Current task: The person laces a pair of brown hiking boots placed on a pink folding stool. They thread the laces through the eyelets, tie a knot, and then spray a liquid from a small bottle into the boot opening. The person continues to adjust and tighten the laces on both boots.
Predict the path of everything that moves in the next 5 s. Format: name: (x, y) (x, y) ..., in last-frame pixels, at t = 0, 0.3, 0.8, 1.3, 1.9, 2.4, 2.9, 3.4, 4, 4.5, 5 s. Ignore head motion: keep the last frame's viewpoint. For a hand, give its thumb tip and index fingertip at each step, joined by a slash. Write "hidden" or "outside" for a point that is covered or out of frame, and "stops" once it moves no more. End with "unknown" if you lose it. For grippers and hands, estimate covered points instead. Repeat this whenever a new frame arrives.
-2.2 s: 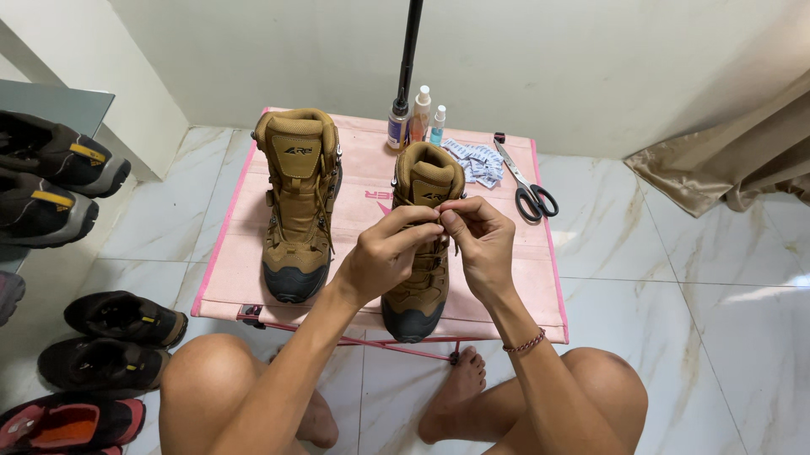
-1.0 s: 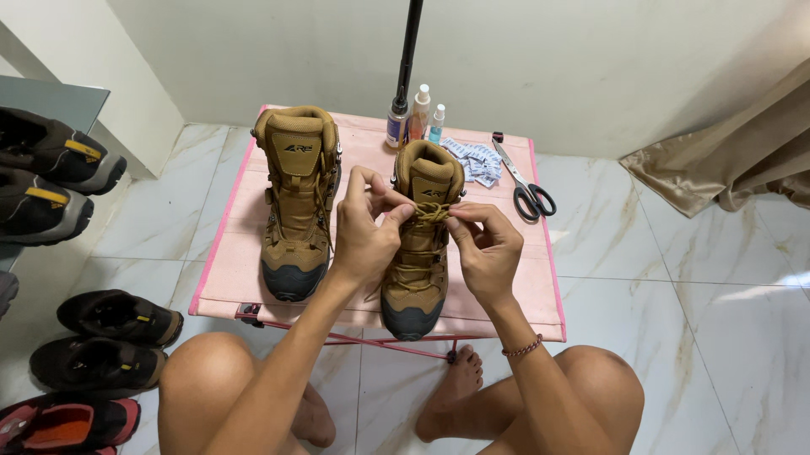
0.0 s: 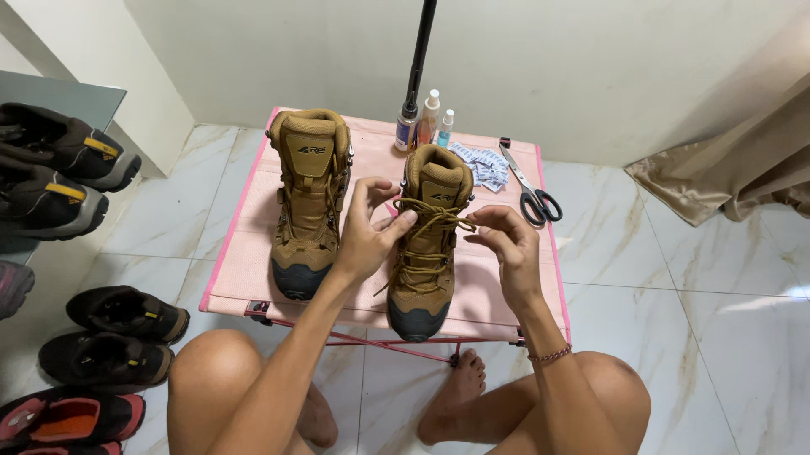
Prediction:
brown hiking boot with tied laces: (425, 246) (425, 245) (418, 220) (416, 224) (419, 224) (418, 222) (419, 223) (420, 224) (417, 216) (429, 218) (439, 206)
amber spray bottle with white nozzle: (429, 119) (429, 119) (429, 119) (429, 119) (482, 114) (514, 197) (499, 216) (505, 229) (503, 242) (507, 235) (537, 216)
left hand: (415, 212)/(390, 186) (442, 237)/(401, 183) (427, 215)/(392, 172) (426, 223)/(386, 182) (431, 243)/(388, 188) (435, 259)/(388, 206) (430, 266)/(390, 205) (428, 284)/(387, 209) (388, 228)/(375, 196) (402, 183)/(418, 142) (449, 182)/(449, 167)
right hand: (481, 226)/(476, 213) (419, 264)/(446, 203) (416, 238)/(446, 184) (437, 130)/(452, 102) (485, 109)/(491, 99) (540, 156)/(499, 166) (498, 173)/(481, 215) (499, 185)/(484, 225) (490, 197)/(482, 240) (497, 188)/(487, 233) (530, 180)/(513, 224)

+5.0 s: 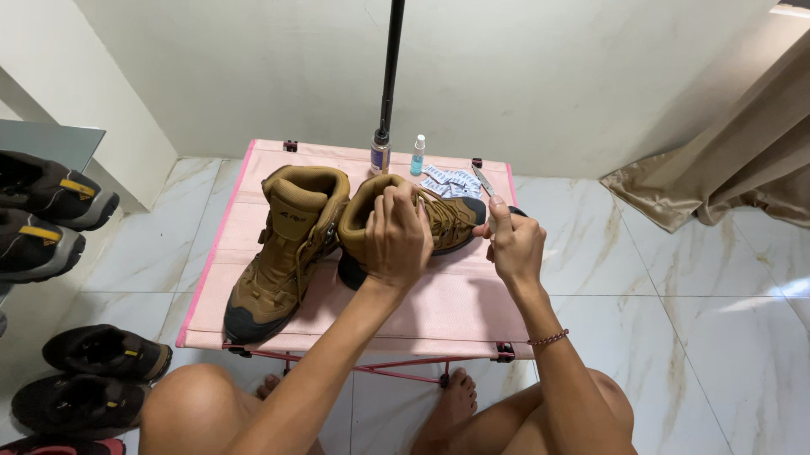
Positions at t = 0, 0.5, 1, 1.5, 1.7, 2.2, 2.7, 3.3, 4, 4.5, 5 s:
brown hiking boot with tied laces: (408, 227) (407, 227) (395, 228) (396, 230) (398, 235) (408, 242) (403, 237) (399, 238) (398, 238) (397, 239) (400, 245)
amber spray bottle with white nozzle: (499, 233) (472, 241) (464, 252) (466, 263) (471, 257) (475, 254) (491, 246) (480, 252) (486, 250) (486, 245) (482, 243)
left hand: (418, 204)/(415, 190) (380, 257)/(393, 231) (407, 258)/(407, 228) (406, 245)/(393, 221) (415, 264)/(379, 224) (425, 282)/(391, 239) (433, 275)/(398, 233) (425, 274)/(388, 231) (421, 280)/(386, 233) (400, 269)/(353, 221) (391, 282)/(370, 214)
right hand: (494, 198)/(483, 240) (463, 207)/(456, 251) (455, 210)/(450, 253) (459, 220)/(452, 257) (469, 211)/(456, 251) (471, 205)/(459, 245) (483, 219)/(480, 255) (459, 230)/(476, 259) (462, 230)/(479, 258) (481, 203)/(469, 245) (460, 222)/(463, 235)

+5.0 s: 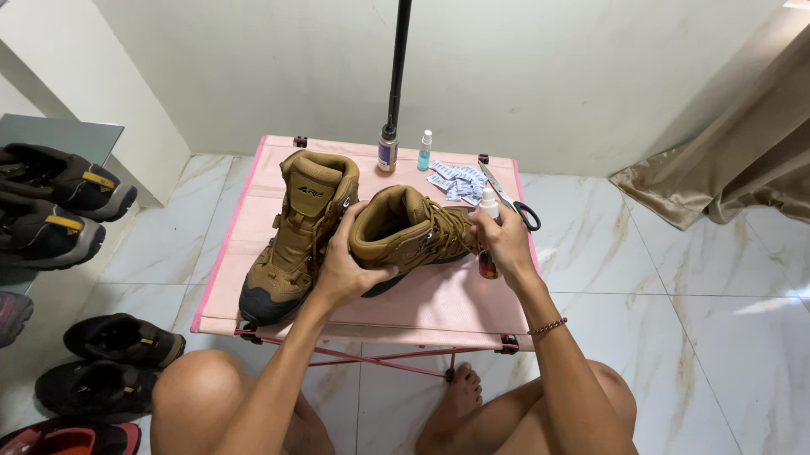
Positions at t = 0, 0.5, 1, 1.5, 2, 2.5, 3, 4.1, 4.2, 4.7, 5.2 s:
brown hiking boot with tied laces: (408, 235) (377, 233) (375, 207) (376, 202) (384, 211) (371, 217) (377, 224) (430, 221) (440, 223) (475, 232) (468, 237)
brown hiking boot, unlaced: (299, 239) (299, 239) (299, 239) (299, 239) (299, 239) (299, 239) (299, 239) (309, 233) (311, 236) (390, 241) (387, 245)
amber spray bottle with white nozzle: (489, 234) (478, 190) (398, 136) (403, 142) stops
small silica gel packet: hidden hidden hidden hidden (469, 186) (466, 177) (392, 228) hidden hidden hidden hidden
left hand: (398, 270)/(379, 204) (393, 282)/(379, 228) (389, 282)/(377, 235) (373, 278)/(377, 235) (389, 280)/(379, 227) (394, 280)/(381, 224) (395, 280)/(380, 227) (333, 250)/(289, 191) (337, 247)/(293, 195) (424, 240)/(366, 205) (490, 302)/(457, 252)
right hand: (466, 214)/(470, 227) (482, 169)/(484, 180) (403, 147)/(416, 130) (401, 149)/(417, 117) (468, 202)/(462, 186) (475, 169)/(473, 165) (398, 206)/(391, 189) (446, 255)/(449, 217) (438, 244)/(460, 212) (446, 227)/(507, 216) (462, 257)/(472, 217)

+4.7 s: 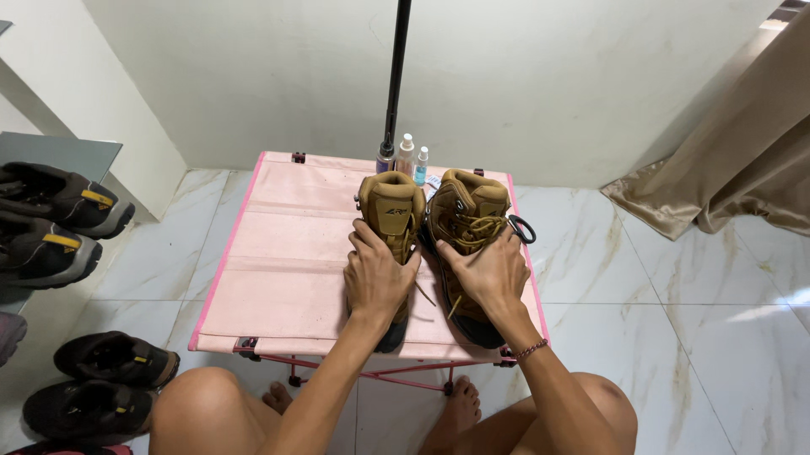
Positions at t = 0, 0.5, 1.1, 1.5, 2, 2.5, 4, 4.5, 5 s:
brown hiking boot with tied laces: (468, 250) (462, 255) (465, 250) (487, 234) (315, 213) (264, 237) (288, 251) stops
brown hiking boot, unlaced: (385, 258) (383, 262) (383, 262) (383, 262) (383, 262) (383, 262) (422, 255) (428, 267) (411, 266)
left hand: (418, 255)/(361, 222) (485, 316)/(452, 268) (497, 316)/(433, 259) (511, 342)/(446, 239) (362, 298)/(300, 222) (307, 304)/(240, 248) (438, 283)/(395, 215) (444, 293)/(401, 228) (428, 293)/(385, 226)
right hand: (441, 243)/(500, 231) (457, 272)/(466, 232) (447, 251)/(453, 220) (470, 233)/(490, 212) (301, 207)/(334, 182) (253, 237)/(284, 199) (421, 231)/(447, 206) (432, 241)/(453, 216) (411, 248)/(438, 216)

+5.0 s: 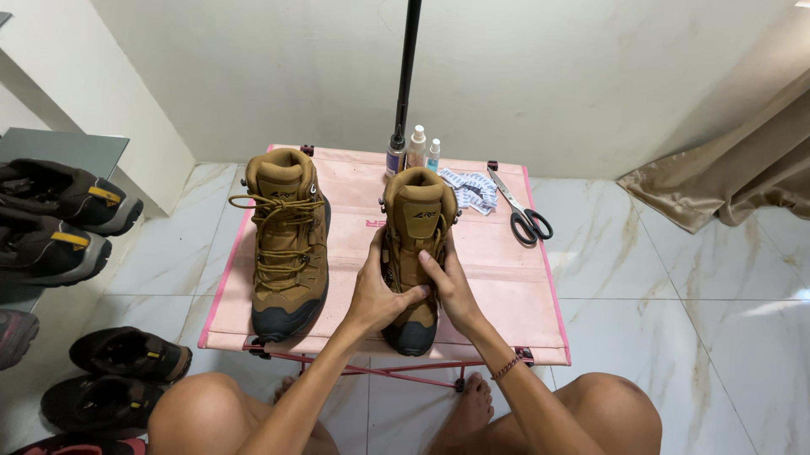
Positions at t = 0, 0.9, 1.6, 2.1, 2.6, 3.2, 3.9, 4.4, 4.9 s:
loose brown bootlace: (439, 240) (456, 227) (462, 299) (490, 297) (489, 288) (479, 260) (551, 242) (483, 268) (462, 253)
left hand: (431, 288)/(388, 219) (421, 291)/(386, 227) (460, 250)/(471, 243) (454, 296)/(487, 289) (459, 255)/(473, 252) (448, 268)/(480, 260) (430, 240)/(421, 235) (464, 281)/(475, 217) (419, 254)/(417, 246)
right hand: (413, 242)/(442, 209) (464, 202)/(461, 209) (487, 317)/(467, 300) (461, 242)/(451, 251) (525, 248)/(505, 286) (475, 219)/(466, 242) (543, 292)/(546, 307) (518, 297)/(524, 306) (490, 246)/(470, 248)

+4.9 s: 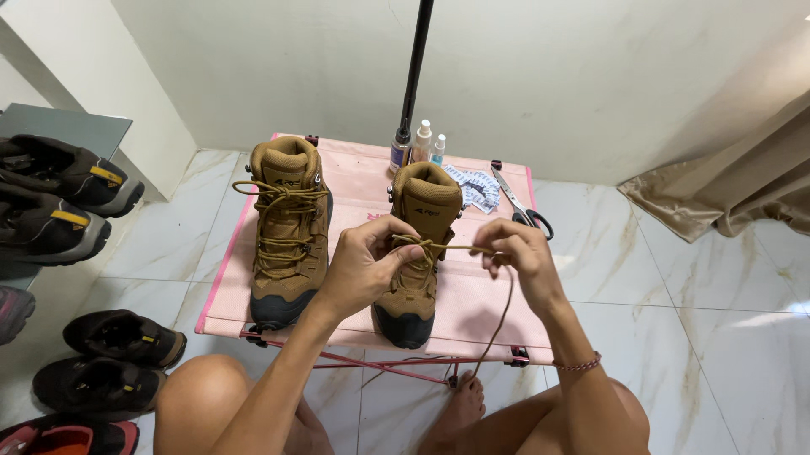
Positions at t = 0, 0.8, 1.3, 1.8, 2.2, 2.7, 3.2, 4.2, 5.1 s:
loose brown bootlace: (464, 250) (439, 240) (451, 250) (440, 242) (434, 239) (455, 247) (453, 226) (438, 240) (446, 235)
left hand: (422, 249)/(420, 241) (372, 210)/(379, 209) (347, 242)/(362, 209) (436, 234)/(443, 236) (419, 221)/(415, 217) (455, 269)/(467, 239) (362, 220)/(367, 234) (401, 242)/(402, 262) (384, 246)/(385, 260)
right hand: (493, 244)/(473, 245) (501, 219)/(491, 217) (475, 229)/(466, 231) (431, 252)/(424, 241) (446, 254)/(437, 252) (461, 243)/(460, 276) (557, 211)/(552, 240) (477, 234)/(468, 249) (511, 231)/(500, 235)

